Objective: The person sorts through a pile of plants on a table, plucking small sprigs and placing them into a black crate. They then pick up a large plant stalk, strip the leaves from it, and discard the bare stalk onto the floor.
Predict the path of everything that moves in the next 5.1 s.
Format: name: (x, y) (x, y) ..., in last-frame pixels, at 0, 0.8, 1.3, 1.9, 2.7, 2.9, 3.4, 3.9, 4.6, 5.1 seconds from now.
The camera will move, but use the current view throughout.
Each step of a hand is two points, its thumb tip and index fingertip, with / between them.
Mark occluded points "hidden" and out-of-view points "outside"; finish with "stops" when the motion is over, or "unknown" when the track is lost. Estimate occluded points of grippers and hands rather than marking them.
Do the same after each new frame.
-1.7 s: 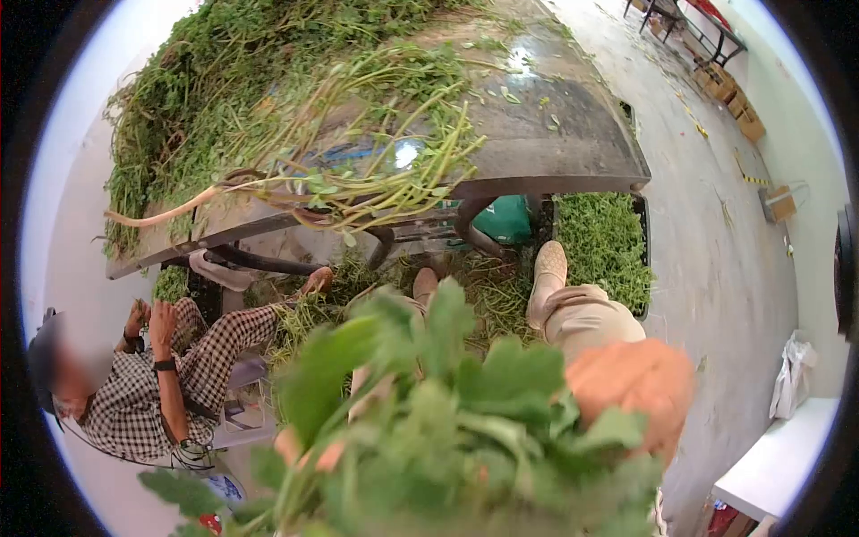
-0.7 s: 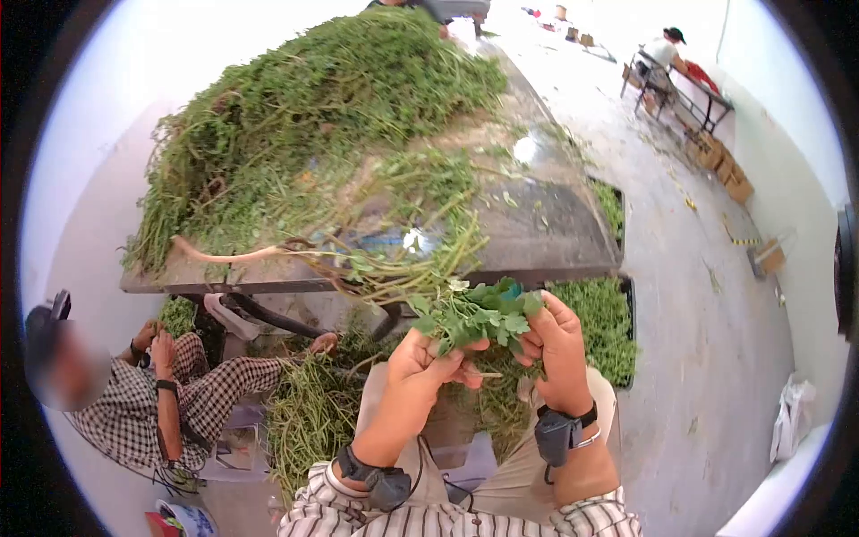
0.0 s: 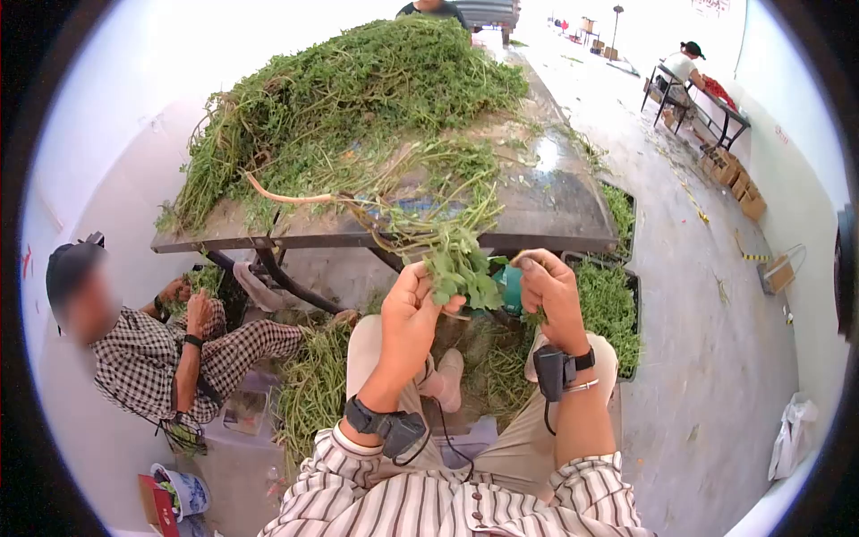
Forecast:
broad-leaved green sprig: (460, 275) (455, 317) (441, 278) hidden hidden hidden hidden hidden hidden hidden
handful of small plucked sprigs: (534, 317) (529, 309) (535, 308) (527, 299) (519, 297) stops
left hand: (442, 283)/(443, 266) (441, 332)/(444, 320) (425, 280)/(426, 281) (419, 276)/(424, 285) (411, 281)/(417, 283) (409, 277)/(419, 278) (411, 276)/(419, 277) (412, 280)/(419, 284) stops
right hand: (529, 259)/(521, 262) (526, 254)/(517, 259) (532, 257)/(523, 261) (524, 259)/(517, 264) (516, 260)/(508, 266) (515, 260)/(507, 266) (513, 260)/(506, 265) stops

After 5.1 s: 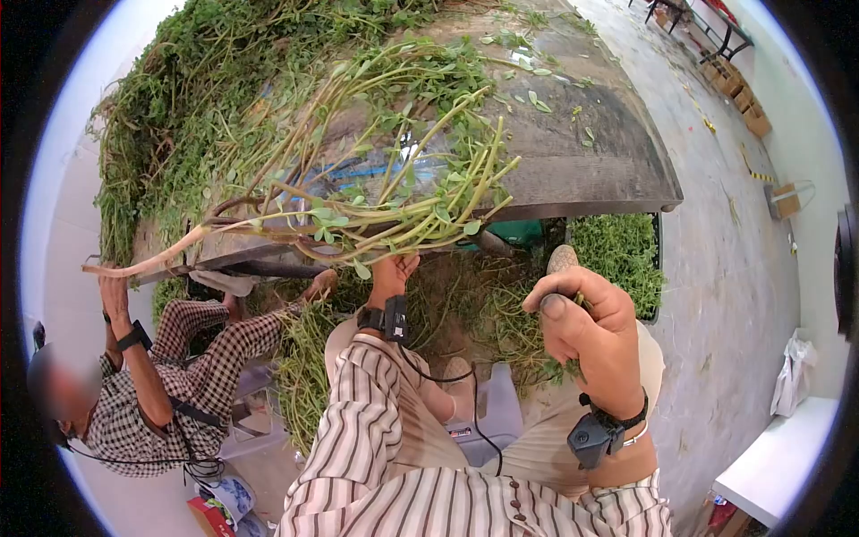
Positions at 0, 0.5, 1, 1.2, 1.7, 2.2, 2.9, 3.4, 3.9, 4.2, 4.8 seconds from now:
large branching plant stalk with pale root: (357, 181) (357, 181) (357, 181) (357, 181) (338, 182) (342, 170) (349, 173) (362, 165) (372, 156) (370, 152) (342, 147)
handful of small plucked sprigs: (566, 367) (559, 368) hidden hidden hidden hidden (424, 217) (440, 213) (446, 201) (449, 198) (442, 196)
left hand: (392, 243)/(404, 239) (390, 264)/(394, 260) (354, 297)/(352, 283) (320, 300)/(313, 283) (222, 223)/(231, 209) (234, 212)/(260, 224) (236, 238)/(263, 227) (351, 181)/(315, 142) (363, 170)/(339, 149) (355, 161)/(341, 158) (330, 163)/(320, 152)
right hand: (547, 302)/(534, 304) (537, 291)/(520, 293) (521, 293)/(503, 295) (515, 293)/(497, 295) (349, 270)/(349, 206) (308, 257)/(319, 245) (429, 141)/(407, 156) (441, 155)/(427, 171) (446, 153)/(430, 166) (453, 151)/(440, 160) (430, 141)/(422, 123)

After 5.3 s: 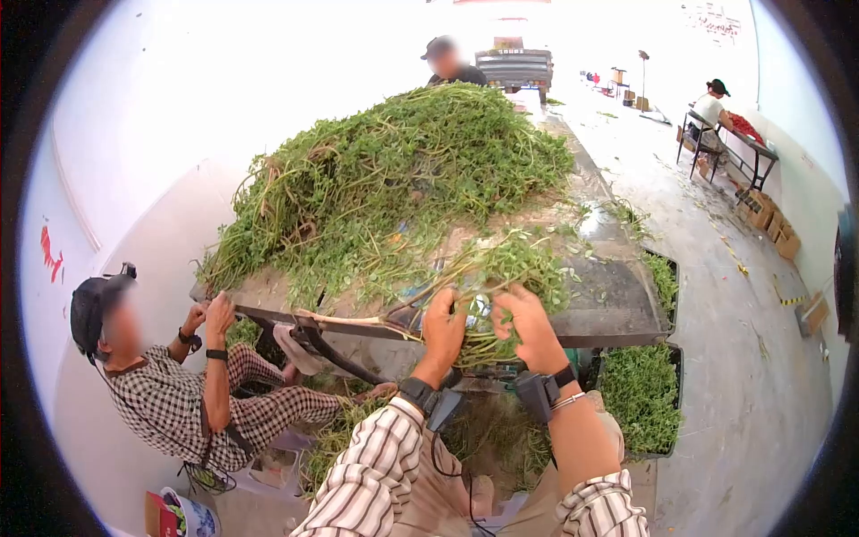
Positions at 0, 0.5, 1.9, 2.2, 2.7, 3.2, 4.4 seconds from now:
handful of small plucked sprigs: (507, 322) (509, 324) (508, 329) (517, 328) (534, 313) (552, 298) (562, 296)
left hand: (466, 299)/(455, 304) (468, 312)/(462, 297) (477, 302)/(481, 290) (471, 293)/(472, 294) stops
right hand: (499, 295)/(495, 293) (503, 287)/(494, 300) (502, 289)/(497, 296) (511, 292)/(504, 297) (529, 290)/(530, 275) (553, 274)/(547, 273) (569, 259)/(561, 263)

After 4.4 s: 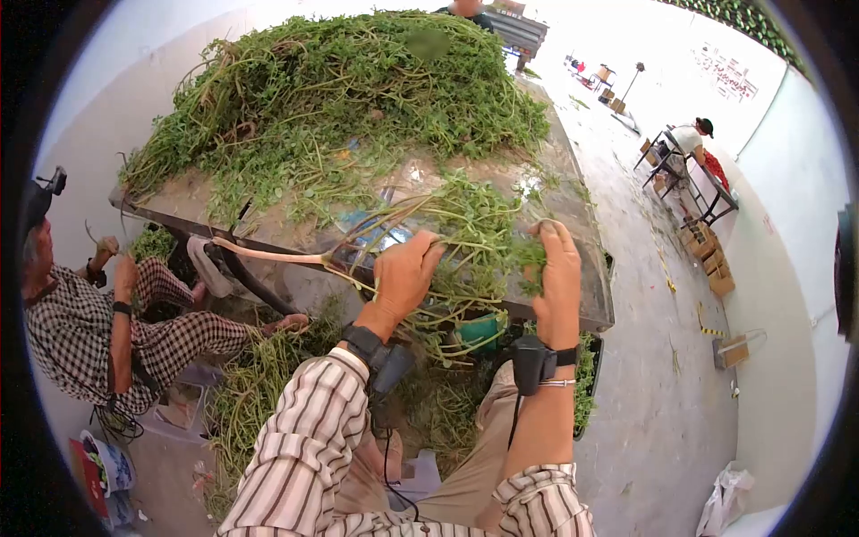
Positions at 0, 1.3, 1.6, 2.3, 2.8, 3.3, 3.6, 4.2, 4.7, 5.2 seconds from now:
large branching plant stalk with pale root: (427, 242) (417, 239) (425, 246) (428, 255) (433, 256) (436, 260) (437, 262) (438, 257) (440, 261) (451, 263)
handful of small plucked sprigs: (532, 263) hidden (613, 274) hidden hidden hidden hidden hidden hidden hidden
right hand: (550, 227)/(539, 228) (514, 235)/(512, 227) (633, 251)/(628, 240) (652, 361)/(658, 352) (715, 339)/(707, 297) (584, 295)/(571, 274) (592, 362)/(588, 342) (551, 287)/(541, 275) (487, 309)/(489, 294) (521, 280)/(522, 270)

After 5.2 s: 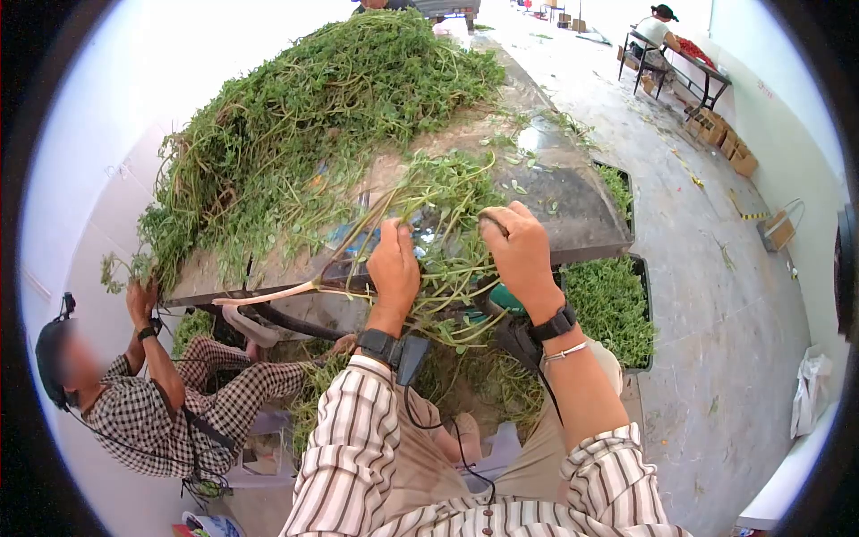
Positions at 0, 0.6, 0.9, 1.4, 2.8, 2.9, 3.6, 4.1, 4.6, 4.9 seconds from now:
second handful of small plucked sprigs: hidden hidden hidden hidden hidden hidden (505, 213) (541, 203) (525, 211) (529, 213)
left hand: (403, 227)/(401, 222) (404, 227)/(402, 221) (405, 225)/(403, 221) (447, 259)/(425, 242) (430, 241)/(412, 252) (430, 241)/(411, 253) (456, 274)/(424, 246) (454, 267)/(423, 242) (453, 265)/(422, 248) (452, 266)/(421, 249)
right hand: (485, 226)/(485, 216) (478, 224)/(478, 218) (498, 217)/(498, 216) (490, 204)/(489, 203) (481, 240)/(492, 235) (484, 235)/(493, 232) (498, 206)/(501, 216) (560, 190)/(562, 200) (530, 207)/(516, 205) (485, 233)/(478, 217)

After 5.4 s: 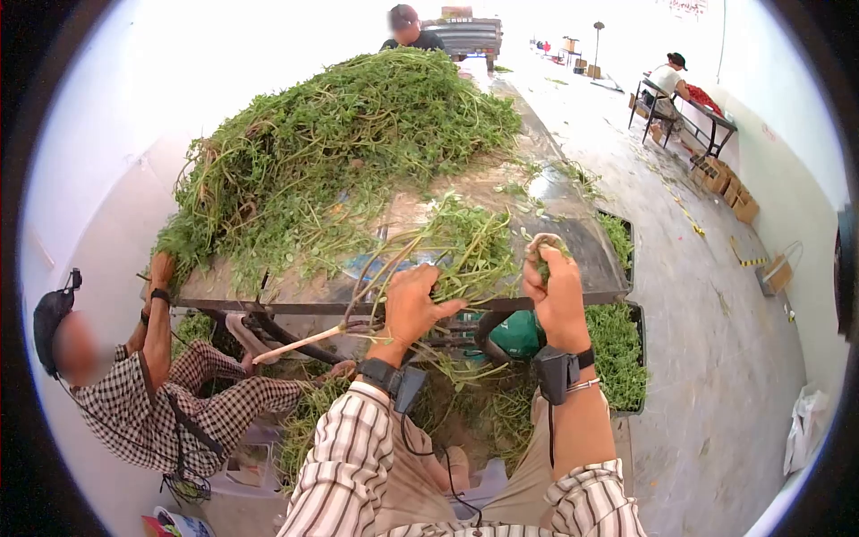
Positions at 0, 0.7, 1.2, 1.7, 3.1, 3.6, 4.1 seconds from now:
large branching plant stalk with pale root: (429, 264) (427, 260) (445, 259) (404, 224) (413, 243) (412, 242) (425, 247)
second handful of small plucked sprigs: (542, 266) hidden hidden hidden (540, 247) hidden hidden
left hand: (461, 304)/(436, 280) (466, 310)/(474, 266) (429, 256)/(427, 210) (380, 168)/(378, 168) (399, 239)/(384, 229) (404, 241)/(382, 234) (426, 239)/(403, 230)
right hand: (536, 252)/(527, 248) (448, 296)/(451, 283) (453, 291)/(451, 283) (454, 288)/(450, 274) (531, 244)/(530, 228) (505, 251)/(494, 222) (502, 248)/(501, 237)

